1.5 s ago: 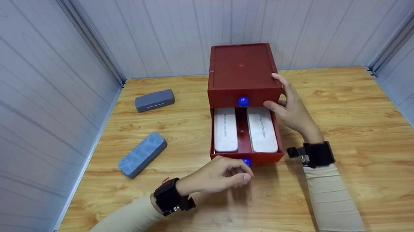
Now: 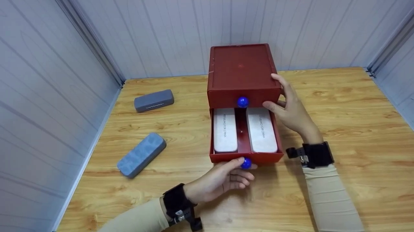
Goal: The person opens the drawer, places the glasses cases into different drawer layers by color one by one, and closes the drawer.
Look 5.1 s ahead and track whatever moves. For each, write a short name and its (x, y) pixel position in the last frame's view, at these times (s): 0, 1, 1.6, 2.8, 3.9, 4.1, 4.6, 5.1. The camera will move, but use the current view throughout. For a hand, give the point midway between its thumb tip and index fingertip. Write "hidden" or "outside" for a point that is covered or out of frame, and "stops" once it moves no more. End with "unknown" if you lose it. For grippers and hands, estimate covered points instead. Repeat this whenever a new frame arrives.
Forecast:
white glasses case: (225, 130) (225, 122) (225, 118) hidden hidden hidden hidden hidden
red drawer with blue knob: (245, 140) (245, 131) (243, 127) (242, 119) stops
left hand: (249, 163) (248, 147) (245, 139) (243, 121) (244, 118) (243, 119) (239, 130) (240, 134)
right hand: (265, 88) (266, 88) (265, 88) (266, 87) (266, 87) (268, 86) (266, 92) (261, 97)

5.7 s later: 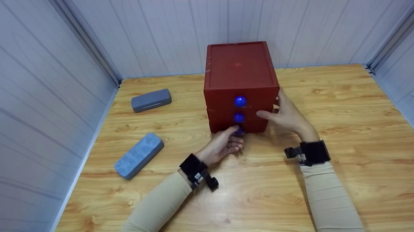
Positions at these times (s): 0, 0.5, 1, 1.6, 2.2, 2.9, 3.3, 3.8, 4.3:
red drawer with blue knob: (239, 128) (239, 128) (239, 128) (239, 130) (239, 132) (240, 135) (240, 138) (240, 140) (241, 143)
left hand: (239, 131) (240, 131) (239, 132) (240, 136) (241, 142) (241, 149) (242, 153) (242, 158) (243, 164)

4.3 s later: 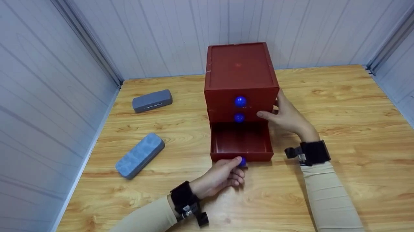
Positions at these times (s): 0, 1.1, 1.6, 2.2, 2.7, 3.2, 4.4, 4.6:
left hand: (243, 163) (243, 171) (243, 172) (244, 176) (241, 181) (242, 189) (173, 142) (164, 143)

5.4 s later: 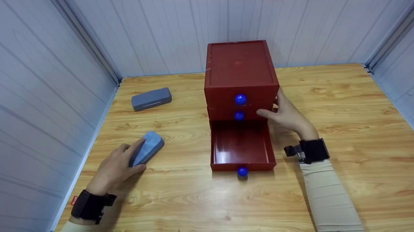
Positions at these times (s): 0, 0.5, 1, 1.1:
light blue glasses case: (141, 153) (143, 152) (160, 142) (166, 141)
left hand: (143, 152) (144, 151) (160, 142) (165, 141)

